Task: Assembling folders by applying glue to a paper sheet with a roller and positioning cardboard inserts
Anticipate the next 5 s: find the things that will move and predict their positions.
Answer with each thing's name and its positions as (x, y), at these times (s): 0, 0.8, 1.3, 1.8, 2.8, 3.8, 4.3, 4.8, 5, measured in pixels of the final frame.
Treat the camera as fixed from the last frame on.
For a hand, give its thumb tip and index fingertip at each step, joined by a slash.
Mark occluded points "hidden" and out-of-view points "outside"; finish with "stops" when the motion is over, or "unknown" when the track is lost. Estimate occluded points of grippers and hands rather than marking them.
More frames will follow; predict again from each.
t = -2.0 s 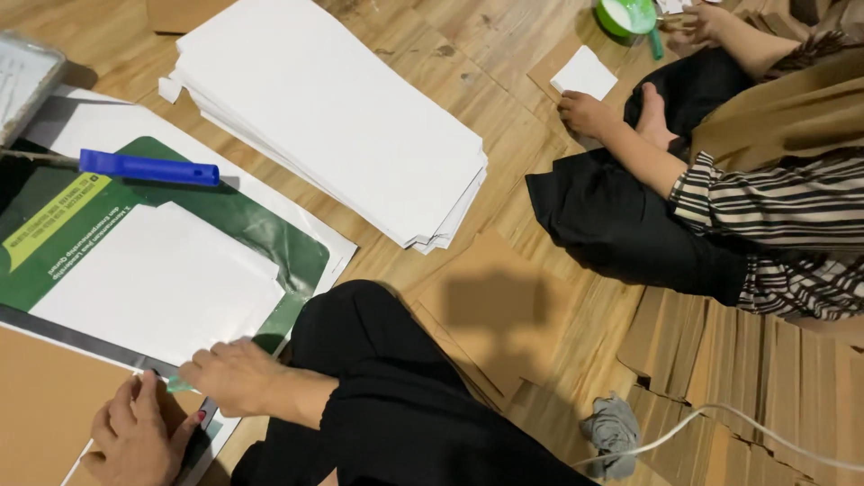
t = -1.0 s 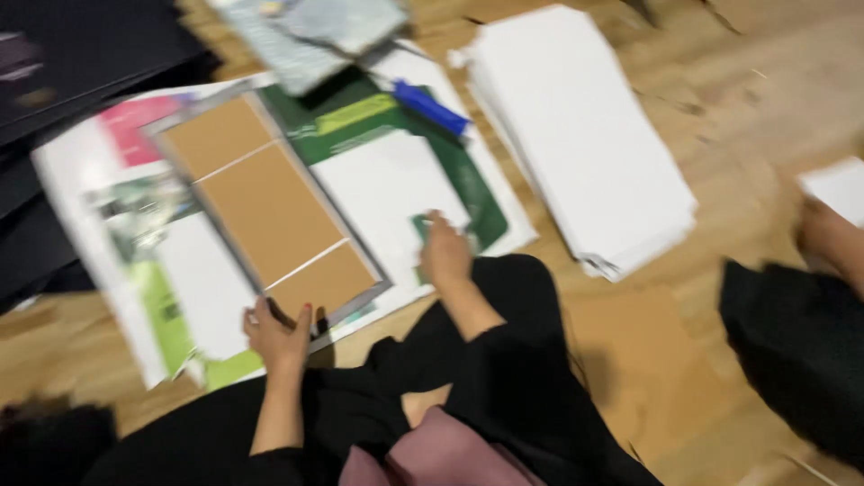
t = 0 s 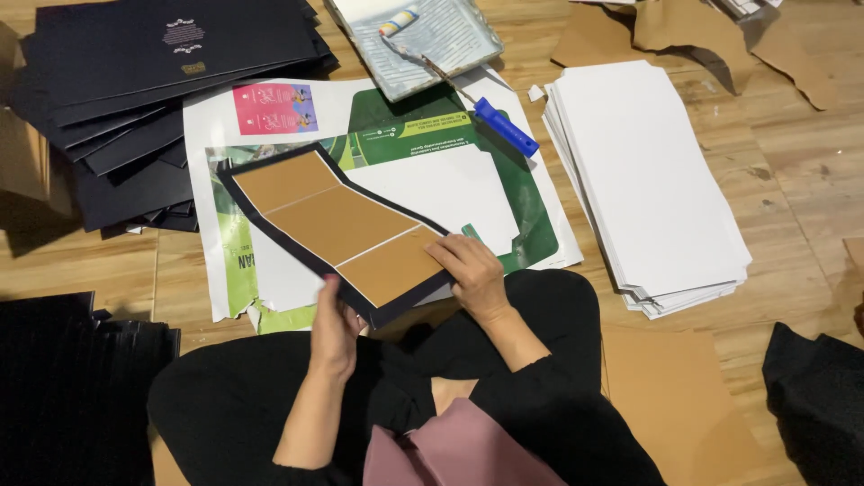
dark folder cover lined with brown cardboard: (340, 227) (452, 206) (328, 205) (170, 56) stops
white paper sheet with notched corners: (651, 175) (651, 175) (651, 175) (651, 175) (648, 173) (673, 179) (564, 159) (421, 133) (338, 162)
left hand: (337, 278)/(359, 273) (333, 265)/(320, 258) (128, 217)/(114, 210) unknown
right hand: (447, 259)/(427, 249) (594, 193)/(602, 185) (506, 161)/(515, 143) unknown

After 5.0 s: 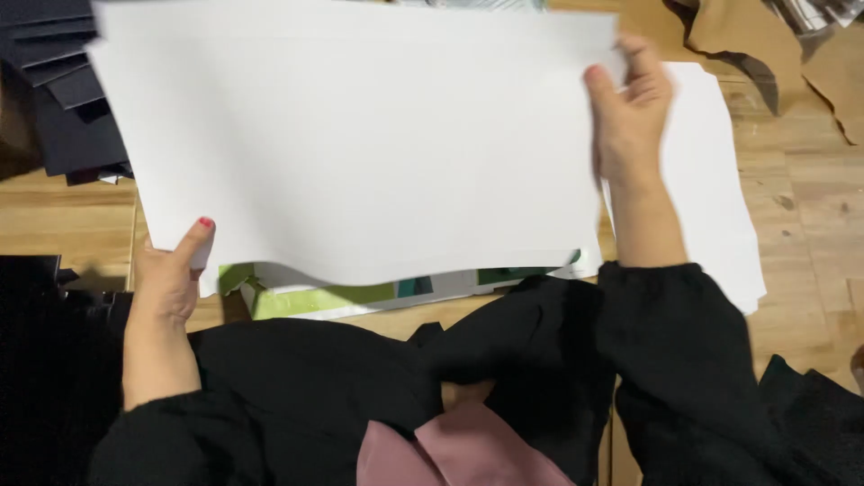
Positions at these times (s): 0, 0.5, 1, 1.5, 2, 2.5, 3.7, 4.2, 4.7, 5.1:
white paper sheet with notched corners: (371, 142) (348, 196) (379, 206) (386, 208) (383, 206) (392, 208) stops
glue roller with blue handle: (488, 62) (488, 62) (488, 62) (488, 62) (488, 62) (488, 62) (469, 50) (476, 76) (561, 146) (485, 192)
small green flat tool: (504, 251) (506, 256) (542, 252) (577, 248) stops
left hand: (206, 221)/(186, 202) (219, 237)/(207, 233) (265, 250)/(243, 237) (282, 249)/(263, 234) (275, 262)/(254, 248) (275, 261)/(230, 237) (275, 265)/(230, 236) (273, 268)/(231, 243) (286, 265)/(252, 228) (317, 300)/(311, 265)
right hand: (603, 62)/(610, 54) (492, 250)/(514, 235) (549, 227)/(570, 211) (501, 231)/(529, 199) (501, 230)/(523, 192) (534, 139)/(562, 99) (485, 75)/(480, 31) (516, 131)/(500, 80) (638, 200)/(635, 164) (571, 206)/(532, 172)

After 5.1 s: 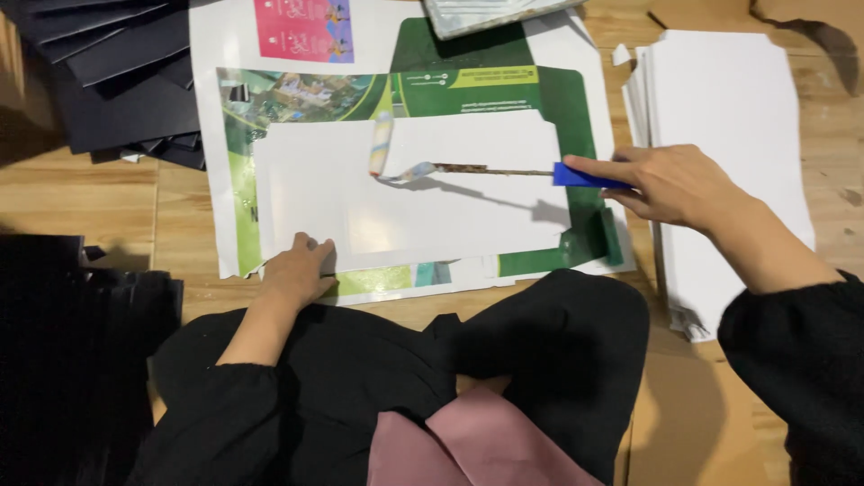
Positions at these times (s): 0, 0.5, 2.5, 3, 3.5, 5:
glue roller with blue handle: (513, 171) (512, 163) (682, 174) (427, 135) hidden (708, 223)
left hand: (335, 282)/(330, 246) (331, 284)/(327, 248) (339, 310)/(323, 259) (341, 309)/(319, 260) (340, 297)/(320, 259) (335, 298)/(307, 264)
right hand: (607, 195)/(567, 155) (600, 174)/(563, 140) (780, 175)/(781, 152) (523, 126)/(526, 132) unknown

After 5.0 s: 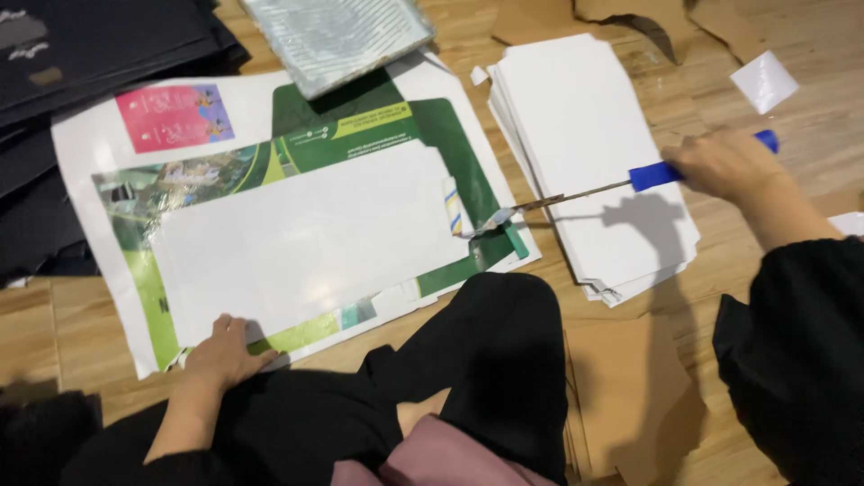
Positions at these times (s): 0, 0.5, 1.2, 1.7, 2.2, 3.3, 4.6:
glue roller with blue handle: (594, 192) (416, 235) (499, 227) (542, 212) (442, 245) (429, 75) (454, 90)
left hand: (277, 354)/(243, 329) (267, 357)/(243, 330) (267, 360)/(244, 332) (272, 354)/(248, 328) (115, 327)/(101, 330) (41, 331)/(51, 316) (55, 335)/(60, 319)
right hand: (678, 159)/(683, 164) (487, 196)/(486, 198) (577, 187)/(572, 185) (620, 174)/(619, 169) (519, 215)/(516, 206) (472, 109)/(478, 76) (515, 128)/(507, 81)

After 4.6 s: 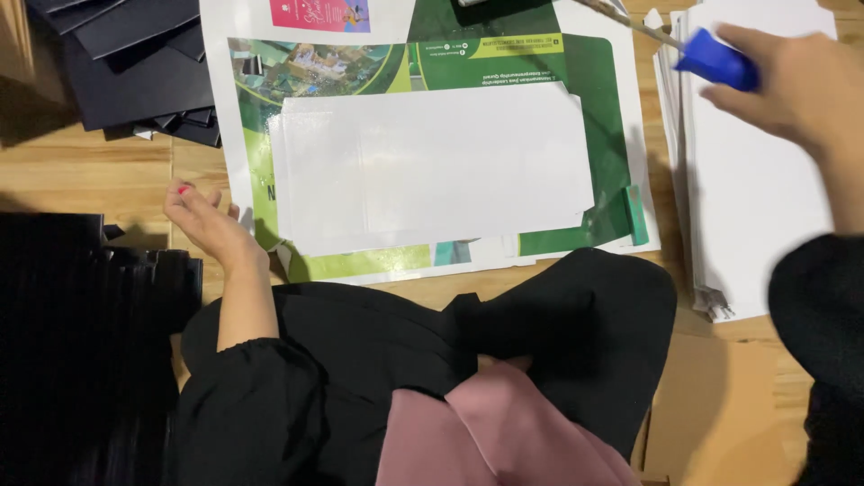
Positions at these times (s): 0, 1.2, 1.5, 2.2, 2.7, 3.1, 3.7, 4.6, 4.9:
glue roller with blue handle: (648, 30) (614, 160) (424, 176) (484, 210) (428, 230) (601, 217) (671, 218) (673, 217) (678, 218)
left hand: (182, 197)/(185, 182) (167, 192)/(174, 180) (162, 204)/(171, 192) (163, 197)/(158, 198) (160, 199)/(156, 198) (169, 201)/(174, 189) (158, 199)/(160, 190) (161, 204)/(164, 188) (169, 198)/(168, 183)
right hand: (711, 95)/(722, 32) (717, 149)/(715, 137) (516, 138)/(507, 141) (582, 199)/(565, 188) (517, 201)/(499, 198) (714, 201)/(703, 196) (794, 218)/(784, 204) (784, 238)/(794, 222) (784, 250)/(793, 236)

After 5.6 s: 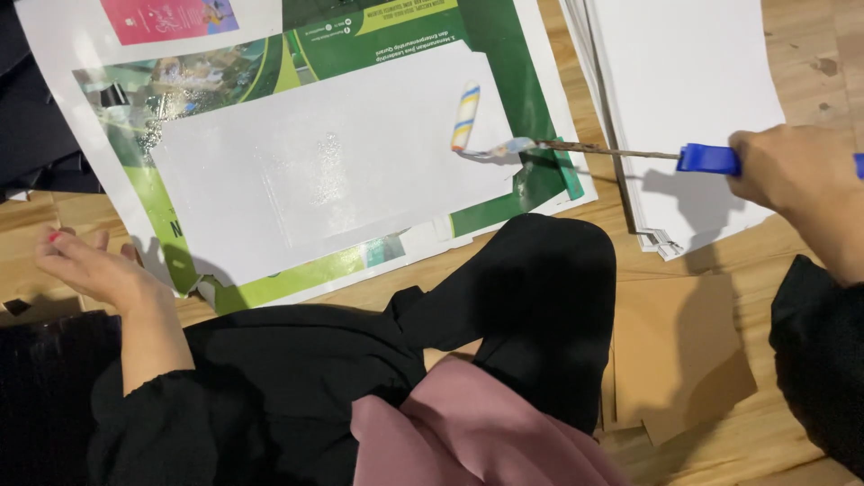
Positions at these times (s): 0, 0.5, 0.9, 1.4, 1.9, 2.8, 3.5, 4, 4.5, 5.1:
glue roller with blue handle: (635, 154) (623, 153) (554, 113) (573, 100) (591, 80) (381, 129) (520, 169) (509, 186) (702, 144) outside
left hand: (57, 247)/(60, 232) (63, 254)/(62, 236) (52, 271)/(49, 245) (63, 254)/(57, 239) (66, 248)/(58, 227) (67, 248)/(62, 231) (51, 260)/(52, 242) (56, 257)/(56, 243) (54, 249)/(54, 233) (66, 246)/(59, 230)
right hand: (740, 171)/(754, 166) (733, 181)/(737, 169) (652, 125)/(659, 124) (668, 118)/(682, 126) (699, 90)/(705, 72) (470, 123)/(467, 117) (621, 136)/(621, 130) (593, 161)/(598, 156) (820, 112)/(821, 111) outside

